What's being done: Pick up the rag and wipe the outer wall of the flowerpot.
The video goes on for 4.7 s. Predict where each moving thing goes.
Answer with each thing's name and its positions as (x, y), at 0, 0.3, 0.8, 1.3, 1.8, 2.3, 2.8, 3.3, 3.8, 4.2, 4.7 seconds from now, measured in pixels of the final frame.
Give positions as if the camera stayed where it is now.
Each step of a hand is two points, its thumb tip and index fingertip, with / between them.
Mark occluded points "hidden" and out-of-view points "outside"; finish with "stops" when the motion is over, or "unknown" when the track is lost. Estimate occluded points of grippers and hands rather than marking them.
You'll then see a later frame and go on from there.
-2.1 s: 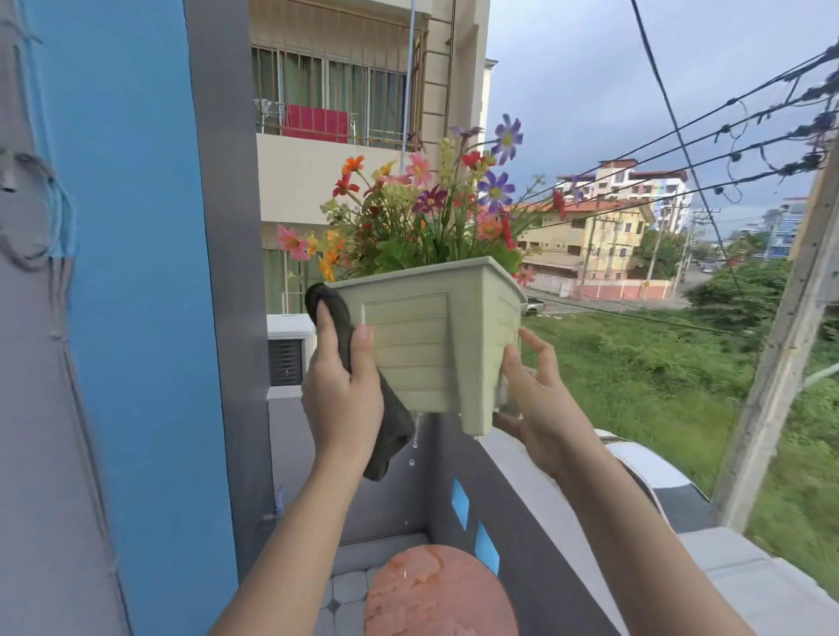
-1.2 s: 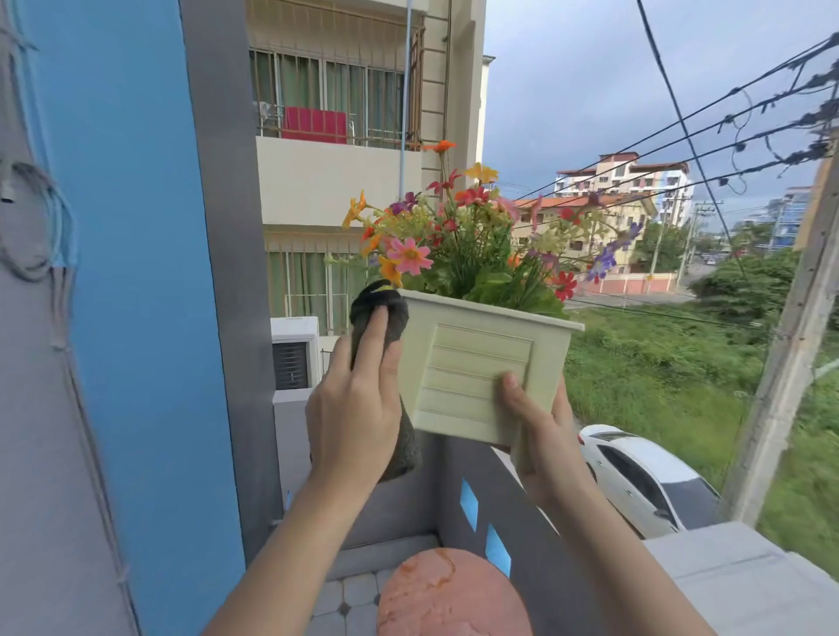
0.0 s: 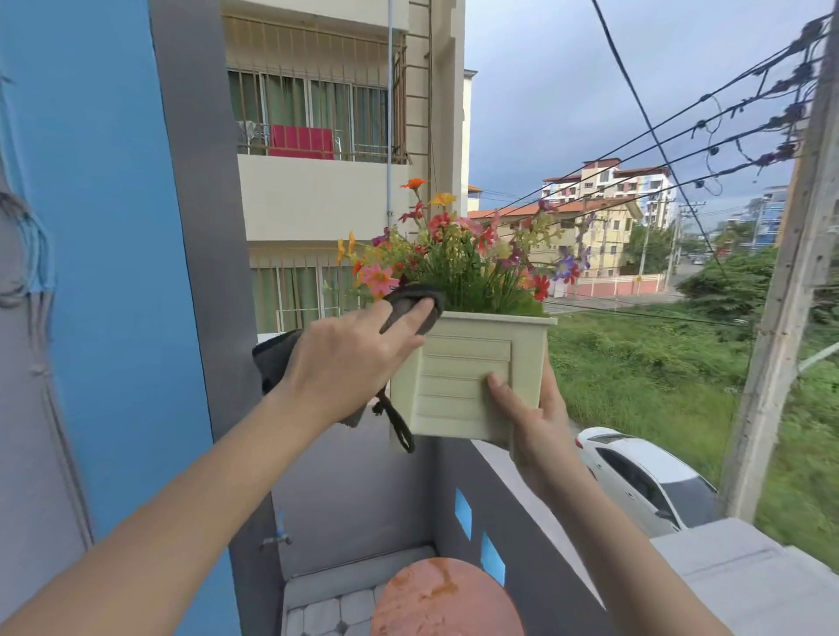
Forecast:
pale green flowerpot with colorful flowers: (468, 344) (489, 319) (501, 319) (485, 333) (476, 340) (436, 336) (390, 341) (428, 351) (446, 363) (453, 361) (426, 393)
dark gray and yellow rag: (361, 354) (408, 415) (417, 445) (405, 352) (376, 365) (360, 406) (330, 380) (356, 378) (354, 353) (361, 338) (418, 335)
left hand: (419, 335)/(420, 299) (423, 420)/(426, 376) (438, 461)/(458, 421) (403, 350)/(396, 313) (377, 350)/(367, 313) (353, 342)/(355, 332) (338, 358)/(303, 339) (381, 367)/(350, 340) (389, 348)/(382, 324) (351, 351)/(389, 326) (423, 342)/(472, 337)
right hand: (478, 380)/(509, 339) (505, 354)/(528, 316) (520, 358)/(530, 321) (526, 377)/(505, 356) (513, 370)/(501, 352) (500, 361)/(485, 357) (475, 350)/(461, 346) (447, 385)/(475, 355) (467, 389)/(486, 359) (474, 384)/(499, 351) (452, 391)/(479, 353)

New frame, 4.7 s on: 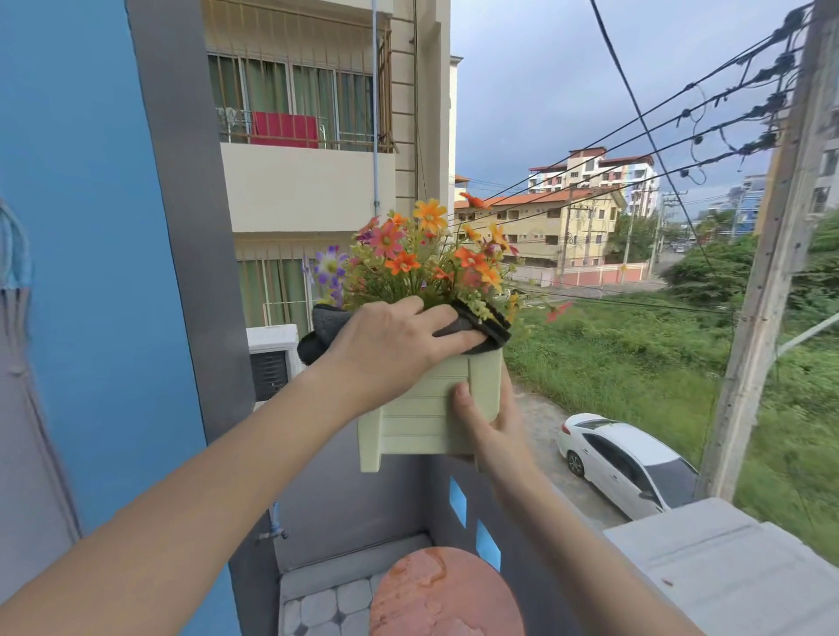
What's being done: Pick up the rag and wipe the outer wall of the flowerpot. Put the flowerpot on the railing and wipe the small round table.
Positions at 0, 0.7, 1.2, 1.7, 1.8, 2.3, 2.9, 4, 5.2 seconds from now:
pale green flowerpot with colorful flowers: (427, 387) (453, 339) (455, 339) (448, 353) (458, 362) (512, 411) (558, 463) (561, 486) (564, 484)
dark gray and yellow rag: (419, 328) (377, 379) (375, 436) (356, 397) (377, 407) (453, 436) (507, 473) (443, 552) outside
left hand: (425, 335)/(474, 329) (375, 392)/(391, 360) (370, 464)/(396, 435) (343, 355)/(377, 343) (370, 364)/(404, 359) (475, 440)/(459, 397) (520, 500)/(506, 456) (447, 552)/(443, 527) outside
right hand: (454, 384)/(479, 345) (478, 365)/(499, 336) (484, 371)/(491, 341) (480, 384)/(488, 356) (483, 392)/(494, 367) (530, 439)/(534, 431) (569, 484)/(577, 474) (574, 507)/(584, 498) (574, 503)/(582, 505)

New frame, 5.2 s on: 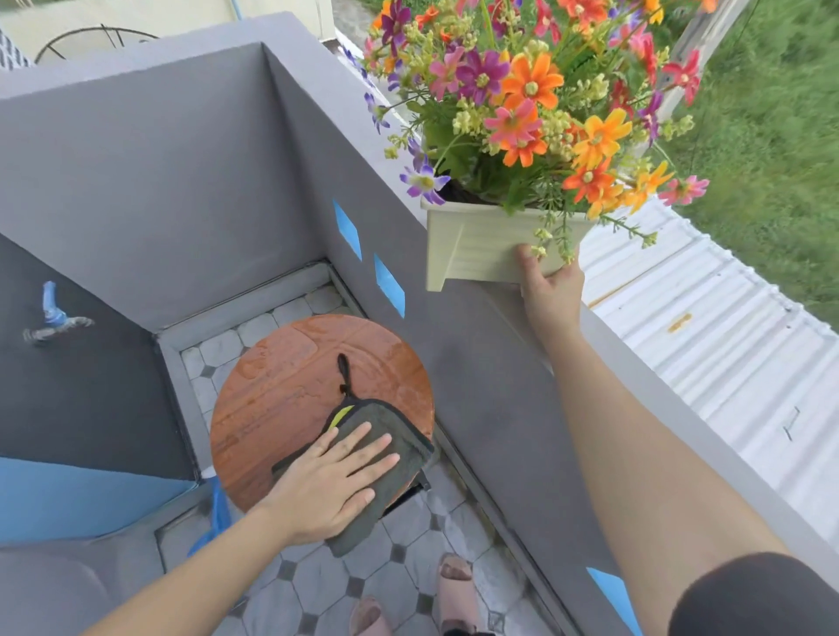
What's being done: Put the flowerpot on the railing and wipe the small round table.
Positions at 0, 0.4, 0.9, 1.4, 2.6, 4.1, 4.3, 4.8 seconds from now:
dark gray and yellow rag: (370, 462) (398, 395) (388, 370) (320, 353) (287, 490) (395, 447) (393, 458) (387, 464)
left hand: (374, 487)/(393, 452) (425, 401)/(422, 363) (419, 360)/(405, 326) (358, 348)/(337, 317) (359, 451)/(270, 460) (358, 452)/(337, 406) (342, 450)/(315, 403) (376, 444)/(408, 417)
right hand: (523, 243)/(534, 242) (528, 243)/(527, 262) (526, 242)/(528, 263) (528, 244)/(532, 246) (526, 241)/(542, 230) stops

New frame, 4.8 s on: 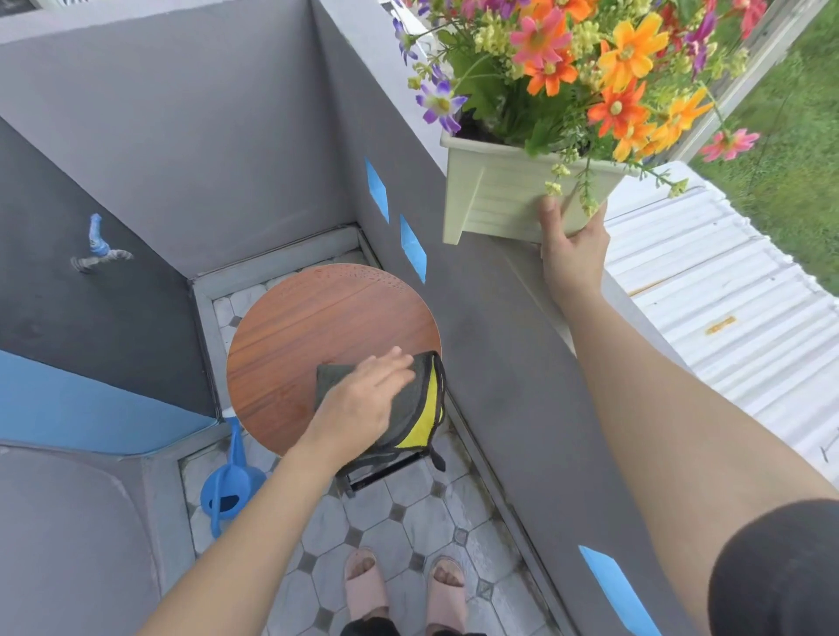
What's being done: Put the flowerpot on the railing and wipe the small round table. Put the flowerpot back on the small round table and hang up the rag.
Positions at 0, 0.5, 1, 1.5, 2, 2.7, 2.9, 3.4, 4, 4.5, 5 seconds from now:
pale green flowerpot with colorful flowers: (537, 155) (536, 155) (535, 158) (535, 156) (535, 157) (532, 156) (534, 158) (533, 156) (536, 156) (539, 150) (419, 160)
dark gray and yellow rag: (387, 409) (340, 375) (325, 376) (372, 389) (291, 367) (409, 325) (366, 298) (257, 334) (277, 442) (407, 491) (224, 467)
left hand: (378, 389)/(412, 369) (362, 384)/(371, 352) (353, 384)/(338, 356) (372, 388)/(377, 358) (312, 381)/(303, 352) (424, 337)/(426, 319) (390, 296)/(389, 274) (254, 330)/(232, 315) (282, 435)/(241, 449) (401, 468)/(404, 491) (200, 438)/(204, 441)
right hand: (546, 198)/(568, 188) (545, 194)/(565, 190) (544, 186)/(563, 187) (545, 188)/(563, 185) (548, 192)/(569, 187) (551, 194)/(554, 206) (552, 196)/(555, 210) (550, 193)/(562, 191) (549, 202)/(577, 185) (554, 201)/(580, 184) (466, 210)/(477, 182)

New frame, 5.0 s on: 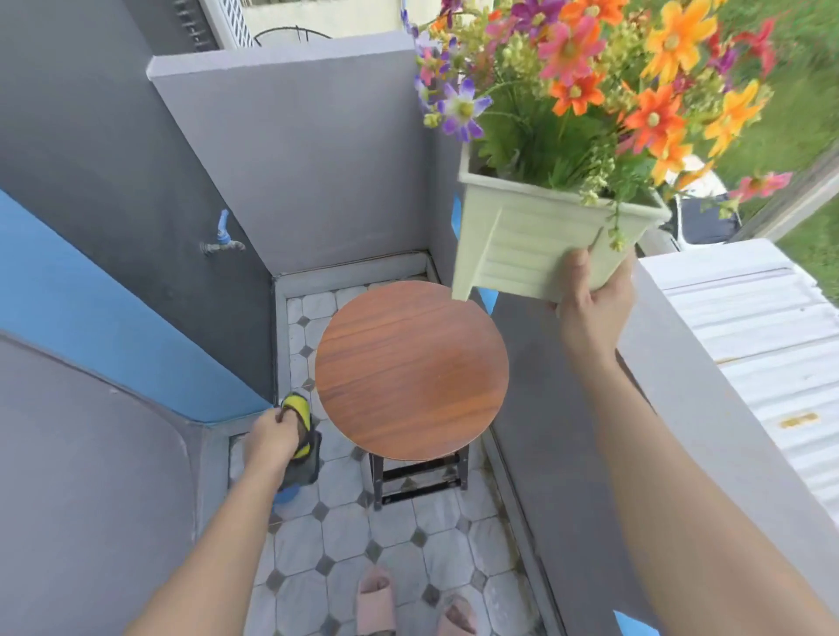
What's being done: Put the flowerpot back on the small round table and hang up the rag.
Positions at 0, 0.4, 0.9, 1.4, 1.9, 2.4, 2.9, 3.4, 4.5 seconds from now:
pale green flowerpot with colorful flowers: (557, 199) (421, 300) (395, 336) (397, 350) (391, 360) stops
dark gray and yellow rag: (298, 439) (306, 368) (316, 367) (315, 369) (315, 371) (275, 406) (20, 409) outside outside
left hand: (285, 408)/(285, 412) (307, 341)/(310, 346) (326, 347)/(319, 342) (326, 349)/(324, 347) (325, 350)/(319, 371) (275, 379)/(274, 395) outside/(47, 357) outside outside
right hand: (574, 246)/(588, 225) (453, 323)/(462, 320) (431, 351)/(441, 345) (428, 375)/(443, 376) (434, 380)/(452, 401) (373, 443)/(419, 429) (86, 358)/(122, 380) outside outside

